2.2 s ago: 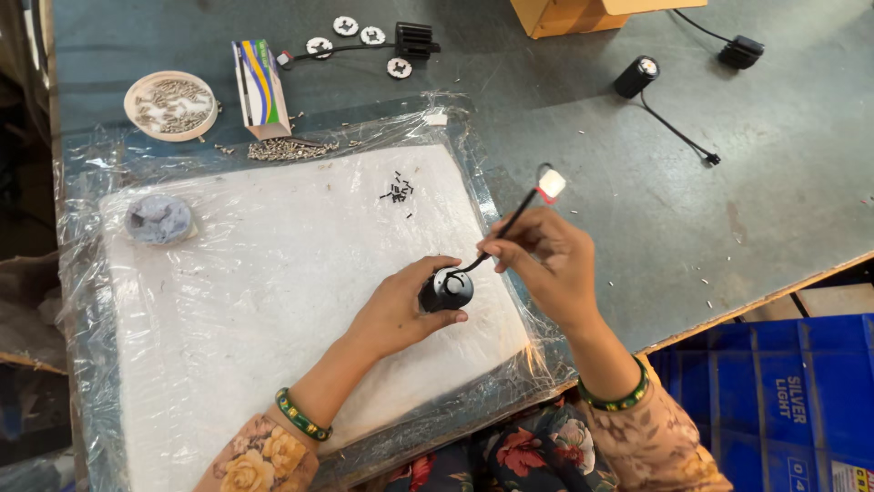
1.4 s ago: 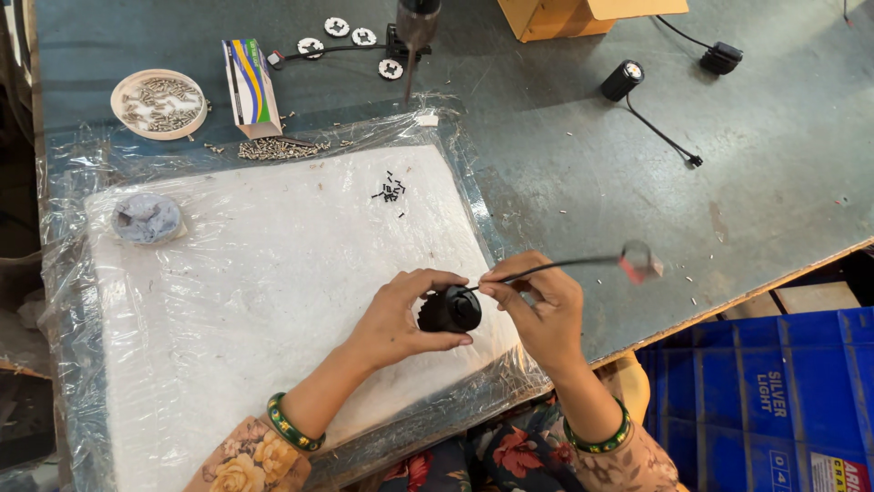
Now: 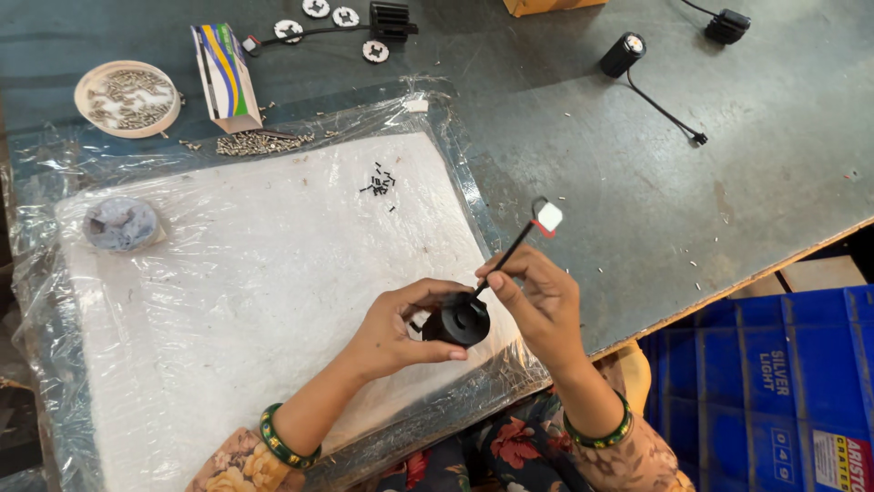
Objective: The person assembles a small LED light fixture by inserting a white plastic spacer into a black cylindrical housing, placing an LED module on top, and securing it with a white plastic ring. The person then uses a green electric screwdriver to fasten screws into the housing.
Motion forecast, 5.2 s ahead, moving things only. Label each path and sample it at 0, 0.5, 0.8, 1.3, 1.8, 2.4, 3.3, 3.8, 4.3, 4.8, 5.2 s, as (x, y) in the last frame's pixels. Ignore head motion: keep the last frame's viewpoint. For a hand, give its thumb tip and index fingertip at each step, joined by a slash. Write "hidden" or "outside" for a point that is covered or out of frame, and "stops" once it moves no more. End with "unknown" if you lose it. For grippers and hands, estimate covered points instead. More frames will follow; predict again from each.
black cylindrical housing: (457, 321) (424, 290) (421, 290) (426, 304) (433, 310) (436, 311) (435, 315) (447, 304) (433, 298) (421, 309) hidden
LED module with black cable: (508, 254) (452, 256) (431, 326) (437, 340) (453, 354) (449, 367) (444, 378) (451, 380) (439, 376) (435, 372) (442, 366)
left hand: (462, 357)/(468, 294) (395, 268)/(443, 247) (419, 287)/(438, 249) (430, 299)/(439, 278) (448, 309)/(451, 285) (447, 314)/(454, 289) (443, 324)/(443, 304) (439, 318)/(438, 305) (428, 308)/(423, 296) (443, 304)/(432, 279) (454, 296)/(442, 287)
right hand: (494, 278)/(487, 274) (469, 317)/(441, 310) (438, 357)/(423, 366) (457, 409)/(449, 418) (475, 428)/(477, 439) (470, 447)/(480, 455) (422, 332)/(436, 282) (423, 319)/(456, 278) (420, 326)/(445, 273) (210, 294)/(194, 277) (83, 240)/(69, 247)

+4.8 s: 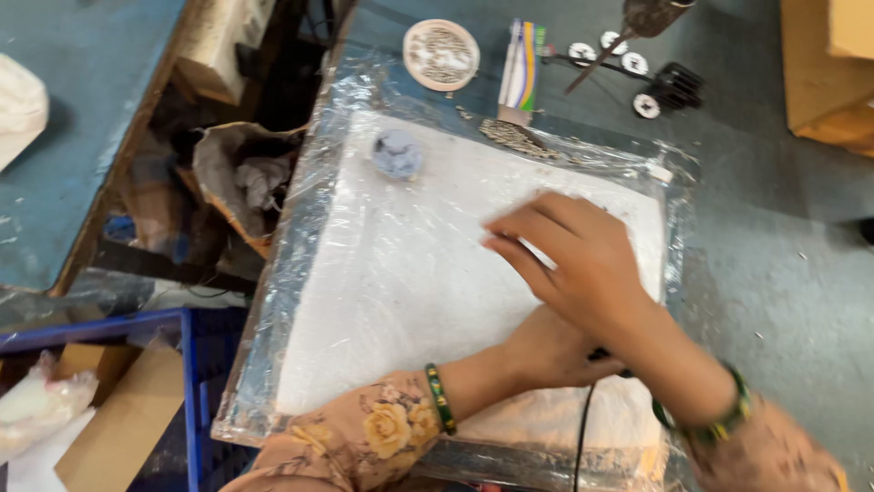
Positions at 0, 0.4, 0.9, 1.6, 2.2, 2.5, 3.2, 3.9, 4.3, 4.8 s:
black cylindrical housing: (601, 355) hidden hidden hidden hidden hidden hidden hidden (617, 347) (618, 348)
thin paste applicator stick: hidden hidden (399, 147) (412, 140) (418, 138) (421, 137) (454, 141) (484, 144) (730, 313) (650, 382)
left hand: (631, 364)/(624, 337) (631, 362)/(616, 347) (641, 364)/(624, 346) (645, 360)/(632, 340) (647, 356)/(653, 323) (643, 361)/(645, 333) (645, 363)/(647, 327) (639, 370)/(631, 353) (611, 361)/(618, 352) (603, 364)/(611, 349)
right hand: (499, 247)/(502, 230) (417, 156)/(407, 157) (408, 141)/(410, 140) (424, 129)/(420, 126) (434, 159)/(424, 164) (448, 128)/(439, 134) (437, 176)/(422, 172) (515, 128)/(509, 128) (778, 325)/(768, 314) (670, 403)/(686, 404)

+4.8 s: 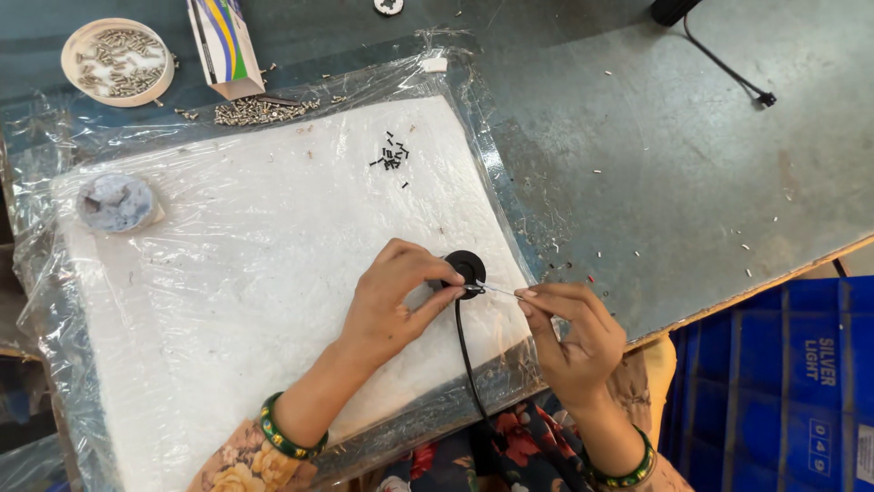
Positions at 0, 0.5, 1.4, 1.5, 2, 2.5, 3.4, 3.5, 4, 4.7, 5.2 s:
LED module with black cable: (464, 353) (464, 348) (460, 346) (460, 345) (459, 344) (460, 346) (489, 346) (485, 346) (471, 352) (486, 354) (490, 349)
thin paste applicator stick: (500, 290) (491, 289) (487, 296) (489, 297) (491, 301) (501, 297) (82, 209) (72, 204) hidden hidden hidden
left hand: (457, 295)/(453, 280) (459, 298)/(447, 290) (462, 302)/(447, 292) (463, 301)/(446, 289) (461, 302)/(446, 292) (458, 297)/(448, 290) (499, 279)/(496, 240) (497, 280)/(492, 232) (481, 280)/(495, 261) (465, 283)/(472, 274) (466, 282)/(469, 274)
right hand: (525, 298)/(535, 294) (511, 298)/(522, 292) (510, 307)/(515, 304) (511, 308)/(518, 305) (517, 314)/(524, 309) (531, 303)/(540, 299) (93, 205)/(85, 200) (94, 201)/(87, 199) (267, 239)/(241, 194) (503, 283)/(499, 270) (508, 283)/(497, 270)

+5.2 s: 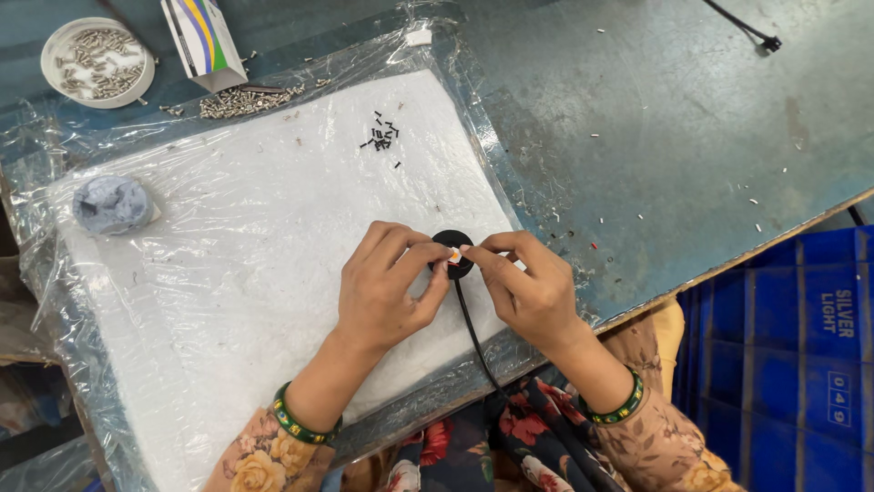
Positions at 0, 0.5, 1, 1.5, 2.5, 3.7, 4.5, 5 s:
black cylindrical housing: (452, 254) (450, 255) (450, 254) (460, 271) (443, 256) (443, 258) (443, 268) (443, 275)
LED module with black cable: (470, 325) (470, 330) (465, 332) (482, 343) (481, 324) (478, 320) (472, 323) (483, 343)
left hand: (440, 261)/(441, 252) (456, 282)/(446, 252) (453, 284)/(450, 251) (467, 305)/(457, 267) (454, 284)/(443, 254) (451, 288)/(442, 253) (433, 279)/(428, 245) (423, 264)/(399, 240)
right hand: (486, 257)/(470, 245) (485, 258)/(465, 243) (498, 253)/(489, 232) (473, 315)/(479, 301) (478, 292)/(484, 269) (457, 282)/(464, 253) (451, 292)/(463, 262) (449, 303)/(471, 264)

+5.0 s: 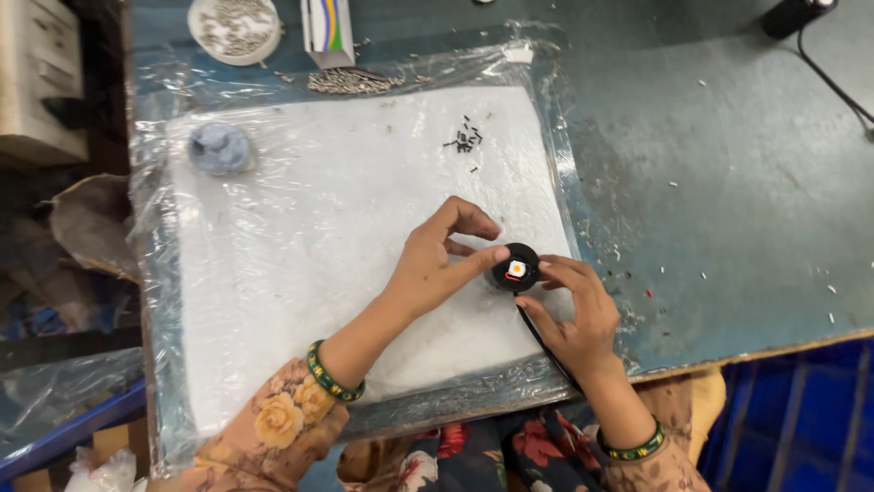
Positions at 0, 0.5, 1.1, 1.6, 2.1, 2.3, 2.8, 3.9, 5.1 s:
black cylindrical housing: (515, 268) (509, 278) (518, 283) (510, 272) (504, 271) (505, 273) (496, 275) stops
LED module with black cable: (539, 339) (519, 311) (575, 376) (554, 361) (552, 363) (554, 363) (553, 369) (554, 367) (548, 364)
white plastic ring: hidden (497, 3) (482, 2) (397, 246) (417, 239) (485, 263) (505, 276) (488, 279) (488, 283)
left hand: (500, 253)/(481, 228) (457, 173)/(462, 170) (481, 13)/outside (382, 230)/(388, 210) (420, 260)/(429, 221) (479, 287)/(487, 244) (505, 299)/(519, 254) (506, 303)/(499, 259) (505, 305)/(500, 257)
right hand: (514, 296)/(544, 263) (507, 321)/(554, 254) (514, 318)/(553, 260) (512, 300)/(543, 261) (502, 302)/(535, 263) (501, 305)/(533, 262) (494, 305)/(526, 263) (494, 305)/(515, 277) (493, 303)/(515, 279)

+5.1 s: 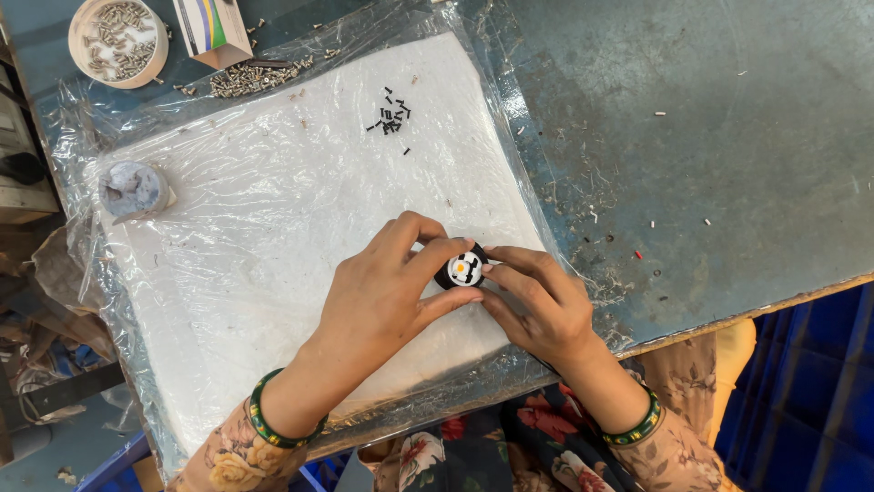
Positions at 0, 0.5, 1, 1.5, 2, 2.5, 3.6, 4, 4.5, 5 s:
LED module with black cable: (535, 358) (537, 359) (535, 359) (531, 355) (528, 360) (526, 366) (516, 365) (505, 354) (518, 361) (522, 364)
right hand: (476, 289)/(491, 263) (477, 287)/(490, 263) (480, 286)/(495, 262) (480, 285)/(491, 264) (475, 297)/(471, 270) (474, 295)/(464, 272) (479, 297)/(465, 272) (479, 294)/(497, 246) (478, 294)/(490, 260) (475, 299)/(478, 270)

